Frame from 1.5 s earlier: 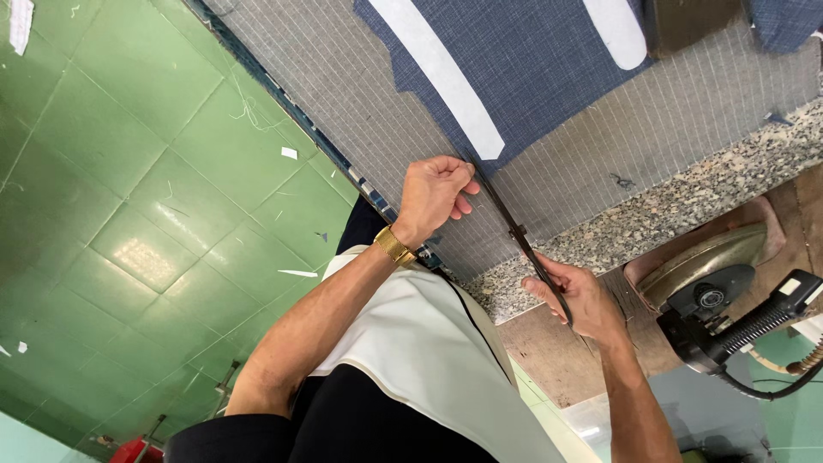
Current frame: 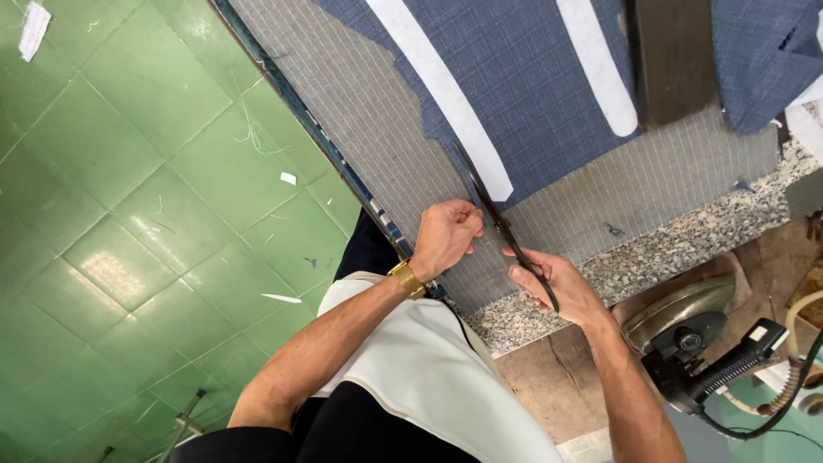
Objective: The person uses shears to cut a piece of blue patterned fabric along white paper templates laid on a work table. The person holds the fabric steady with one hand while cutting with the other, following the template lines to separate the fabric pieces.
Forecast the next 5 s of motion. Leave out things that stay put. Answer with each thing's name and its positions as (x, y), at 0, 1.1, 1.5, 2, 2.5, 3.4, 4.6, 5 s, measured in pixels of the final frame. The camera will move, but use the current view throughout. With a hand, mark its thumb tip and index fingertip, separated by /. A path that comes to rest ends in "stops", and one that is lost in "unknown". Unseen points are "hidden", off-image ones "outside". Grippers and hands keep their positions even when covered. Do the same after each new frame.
large black tailor's shears: (502, 226) (490, 198) (484, 186) (473, 165) (462, 144) (463, 148) (471, 175) (453, 144)
large blue checked fabric piece: (521, 84) (519, 59) (515, 59) (512, 52) (507, 45) (502, 32) (478, 22) (478, 22)
thin blue fabric scrap: hidden (459, 159) (460, 154) (461, 149) (463, 148) (462, 141) (269, 114) (269, 87)
left hand: (478, 218)/(483, 222) (474, 217)/(475, 224) (474, 214)/(474, 223) (476, 215)/(475, 224) (477, 217)/(474, 227) (474, 223)/(474, 231) (320, 117)/(334, 122) (366, 60)/(381, 75)
right hand: (511, 271)/(507, 256) (499, 237)/(494, 228) (490, 230)/(487, 225) (482, 209)/(482, 213) (470, 179)/(475, 196) (473, 176)/(484, 205) (481, 224)/(477, 211) (466, 188)/(461, 180)

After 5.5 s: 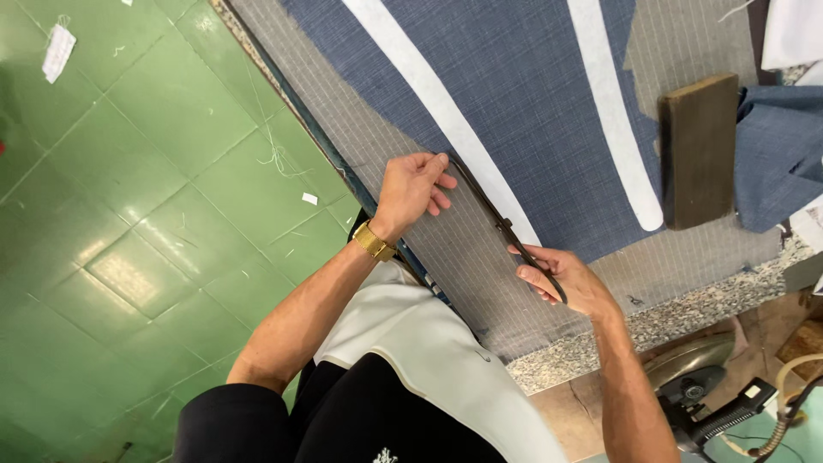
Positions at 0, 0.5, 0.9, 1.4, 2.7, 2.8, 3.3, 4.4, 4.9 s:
large black tailor's shears: (504, 225) (507, 224) (504, 222) (499, 215) (484, 197) (484, 197) (472, 181) (453, 155) (438, 137)
large blue checked fabric piece: (514, 116) (515, 116) (516, 116) (513, 113) (511, 101) (510, 100) (509, 88) (502, 77) (497, 66)
right hand: (517, 272)/(513, 251) (523, 270)/(517, 250) (518, 267)/(512, 246) (511, 263)/(511, 243) (495, 243)/(493, 227) (495, 244)/(493, 227) (484, 221)/(480, 213) (460, 196)/(461, 196) (444, 178)/(450, 183)

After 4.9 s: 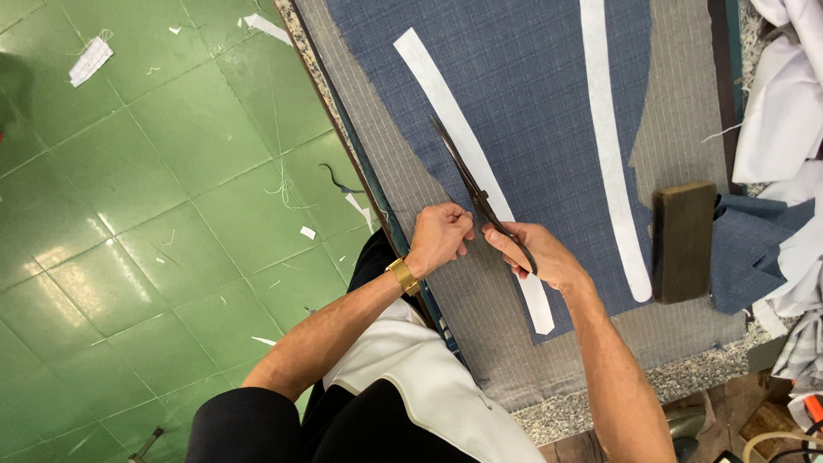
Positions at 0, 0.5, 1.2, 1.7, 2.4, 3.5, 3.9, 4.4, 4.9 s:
large black tailor's shears: (481, 198) (479, 191) (468, 171) (457, 151) (445, 128) (504, 160) (595, 316) (585, 405) (579, 396)
large blue checked fabric piece: (530, 148) (533, 141) (531, 135) (528, 132) (526, 127) (535, 124) (570, 263) stops
left hand: (469, 218)/(474, 224) (470, 220)/(474, 224) (470, 220)/(474, 224) (468, 222)/(473, 223) (467, 222)/(473, 224) (441, 212)/(446, 213) (282, 190)/(284, 175) (523, 335)/(535, 315) (524, 344)/(538, 323)
right hand: (485, 232)/(483, 238) (482, 227)/(480, 232) (474, 205)/(474, 213) (462, 186)/(465, 200) (449, 161)/(460, 171) (516, 202)/(527, 219) (598, 366)/(581, 332) (584, 457)/(579, 426) (584, 444)/(579, 415)

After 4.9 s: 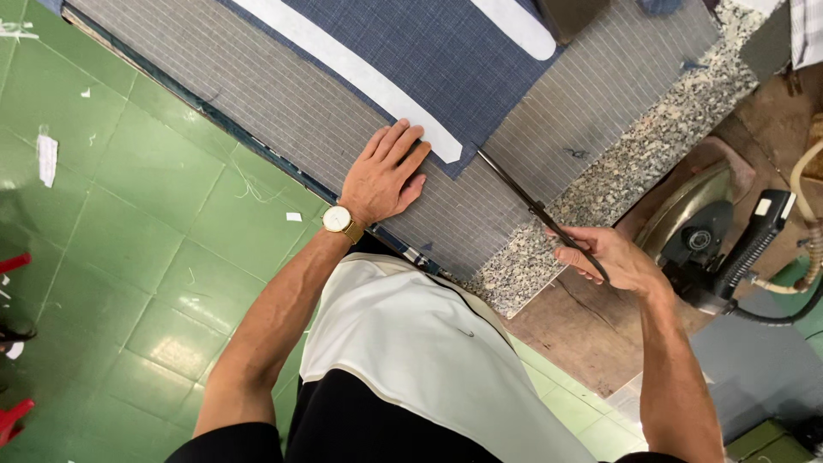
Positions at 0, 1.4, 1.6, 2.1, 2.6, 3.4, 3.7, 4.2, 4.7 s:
large black tailor's shears: (538, 210) (528, 195) (527, 195) (528, 195) (518, 190) (506, 177) (492, 162) (490, 157) (483, 145)
right hand: (557, 256)/(551, 233) (548, 244)/(545, 220) (547, 246)/(545, 221) (542, 240)/(540, 219) (527, 234)/(529, 214) (522, 226)/(523, 209) (504, 210)/(506, 193) (505, 205)/(506, 190) (499, 191)/(503, 180)

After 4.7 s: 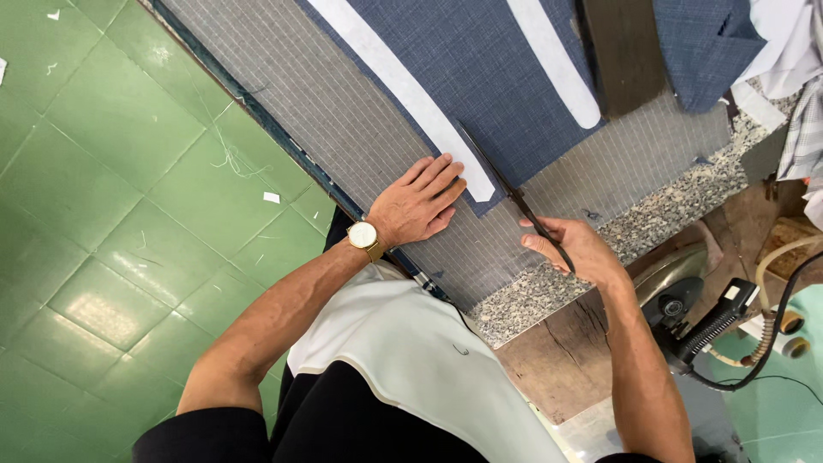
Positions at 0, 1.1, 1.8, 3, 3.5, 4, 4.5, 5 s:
large black tailor's shears: (516, 194) (490, 163) (479, 144) (450, 111) (433, 88) (420, 69) (411, 57) (389, 31)
right hand: (525, 242)/(526, 229) (495, 211)/(499, 194) (484, 193)/(493, 179) (459, 158)/(468, 156) (437, 134)/(448, 133) (425, 117)/(442, 117) (416, 103)/(432, 109) (394, 78)/(415, 79)

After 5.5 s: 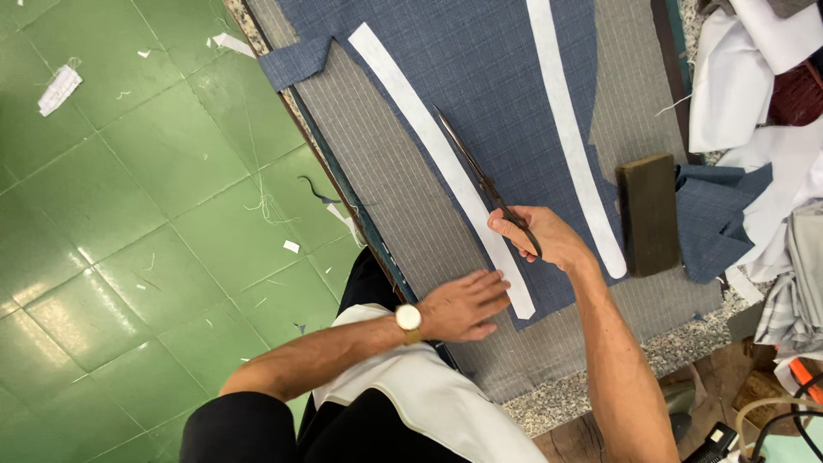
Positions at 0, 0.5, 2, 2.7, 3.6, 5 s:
large black tailor's shears: (487, 184) (481, 171) (454, 132) (448, 121) (428, 91) (396, 216)
left hand: (497, 329)/(513, 300) (399, 148)/(399, 107) (390, 145)/(393, 105) (388, 146)/(393, 105) (387, 145)/(390, 104) (339, 194)/(322, 167)
right hand: (486, 221)/(494, 221) (483, 209)/(489, 206) (456, 168)/(469, 172) (451, 155)/(462, 169) (434, 126)/(446, 140) (397, 249)/(395, 253)

